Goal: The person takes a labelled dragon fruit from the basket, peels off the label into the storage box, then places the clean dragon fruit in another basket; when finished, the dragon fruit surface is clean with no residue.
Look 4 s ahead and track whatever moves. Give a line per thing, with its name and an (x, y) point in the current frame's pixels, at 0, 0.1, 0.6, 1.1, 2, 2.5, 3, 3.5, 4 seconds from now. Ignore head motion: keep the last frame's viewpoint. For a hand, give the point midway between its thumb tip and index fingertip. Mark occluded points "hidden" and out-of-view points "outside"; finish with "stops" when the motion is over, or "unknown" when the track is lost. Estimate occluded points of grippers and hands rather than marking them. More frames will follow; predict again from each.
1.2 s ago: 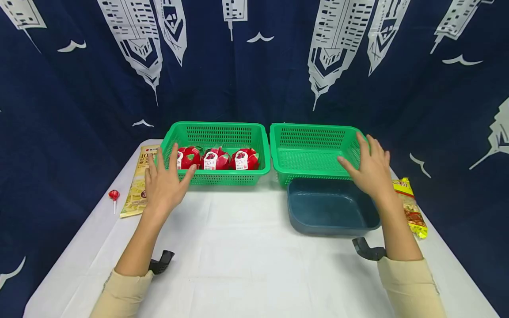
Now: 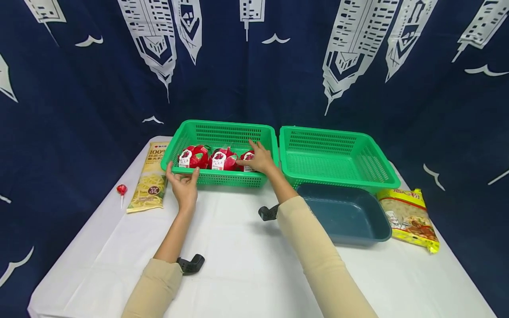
red dragon fruit: (250, 161) (249, 160) (250, 161) (253, 145) (258, 219) (249, 228) (252, 219) (247, 216) (245, 214)
white fruit label sticker: (248, 162) (249, 160) (249, 161) (253, 149) (264, 229) (256, 236) (265, 222) (260, 216) (257, 213)
left hand: (189, 164) (189, 164) (189, 164) (189, 163) (192, 162) (193, 162) (198, 164) (198, 164) (230, 174)
right hand: (249, 150) (249, 153) (250, 153) (252, 137) (256, 217) (247, 230) (267, 219) (264, 216) (262, 214)

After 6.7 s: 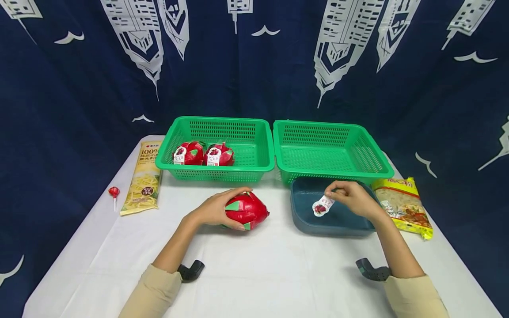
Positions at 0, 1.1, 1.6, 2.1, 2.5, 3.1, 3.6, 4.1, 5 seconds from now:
red dragon fruit: (245, 210) (244, 211) (245, 211) (241, 214) (241, 213) (304, 121) (314, 131) (307, 151) (351, 155)
left hand: (253, 208) (253, 208) (253, 208) (243, 208) (243, 208) (304, 123) (322, 130) (315, 146) (356, 153)
right hand: (331, 194) (321, 201) (320, 207) (325, 205) (371, 158) (380, 166) stops

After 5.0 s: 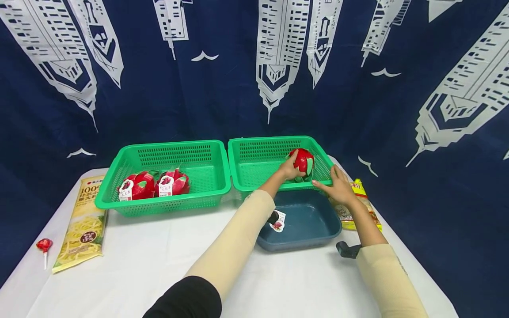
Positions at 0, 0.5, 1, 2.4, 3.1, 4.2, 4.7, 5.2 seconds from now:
red dragon fruit: (173, 184) (173, 184) (173, 184) (166, 181) (181, 179) (198, 241) (200, 238) (193, 235)
white fruit label sticker: (165, 185) (165, 185) (165, 185) (162, 183) (183, 183) (200, 248) (202, 244) (204, 234)
left hand: (306, 161) (292, 155) (145, 164) (137, 196) stops

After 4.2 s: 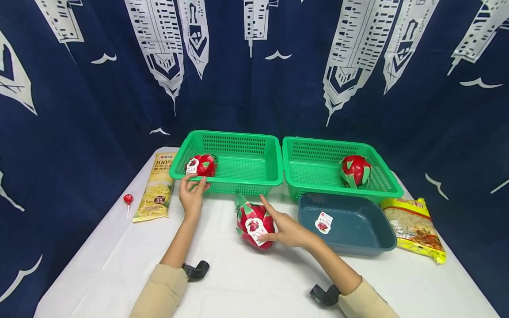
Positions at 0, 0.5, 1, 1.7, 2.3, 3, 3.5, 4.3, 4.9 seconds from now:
red dragon fruit: (255, 224) (256, 222) (250, 218) stops
white fruit label sticker: (257, 231) (258, 228) (261, 220) (259, 219) (259, 217) (259, 220) (338, 216) (335, 225) (335, 226)
left hand: (206, 176) (206, 176) (205, 175) (258, 215) stops
right hand: (265, 218) (272, 218) (270, 214) (274, 209) (273, 212) (281, 215) (346, 204) (337, 222) (339, 226)

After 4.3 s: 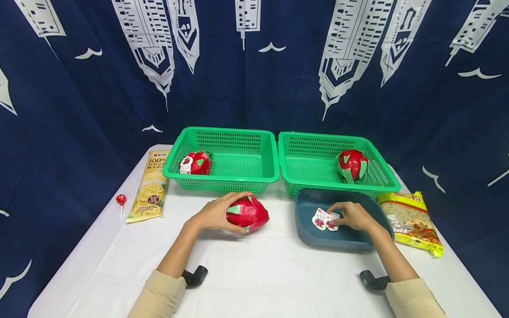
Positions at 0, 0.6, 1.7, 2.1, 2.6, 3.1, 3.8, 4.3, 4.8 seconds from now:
red dragon fruit: (247, 214) (246, 214) (252, 215) (307, 125) (319, 143) (315, 162) (329, 163) (324, 163) (324, 163)
left hand: (254, 213) (254, 213) (252, 207) (305, 128) (325, 142) (322, 157) (331, 161) (322, 142) (187, 149)
right hand: (334, 218) (336, 223) (390, 170) (390, 176) (391, 178) (391, 178) (392, 178) (390, 177) (365, 166)

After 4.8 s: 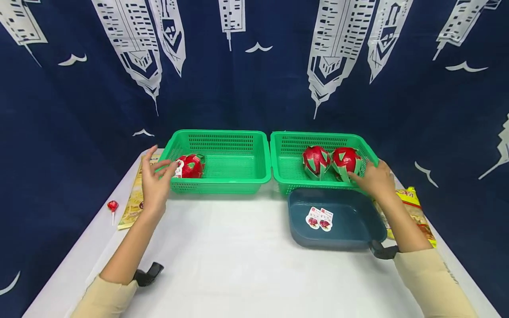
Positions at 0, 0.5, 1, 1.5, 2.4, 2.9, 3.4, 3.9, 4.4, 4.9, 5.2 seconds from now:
red dragon fruit: (190, 167) (190, 167) (186, 168) (186, 166) (246, 215) (241, 243) (238, 221) stops
white fruit label sticker: (178, 169) (178, 169) (178, 169) (177, 168) (248, 229) (242, 251) (245, 226) (246, 221) stops
left hand: (175, 153) (173, 174) (176, 175) (177, 176) (177, 175) (177, 175) (178, 175) (211, 183) (244, 218) stops
right hand: (355, 164) (229, 130) (187, 150) (186, 160) (249, 213) (243, 235) (256, 212) (256, 209) (259, 208) (262, 215) (264, 215)

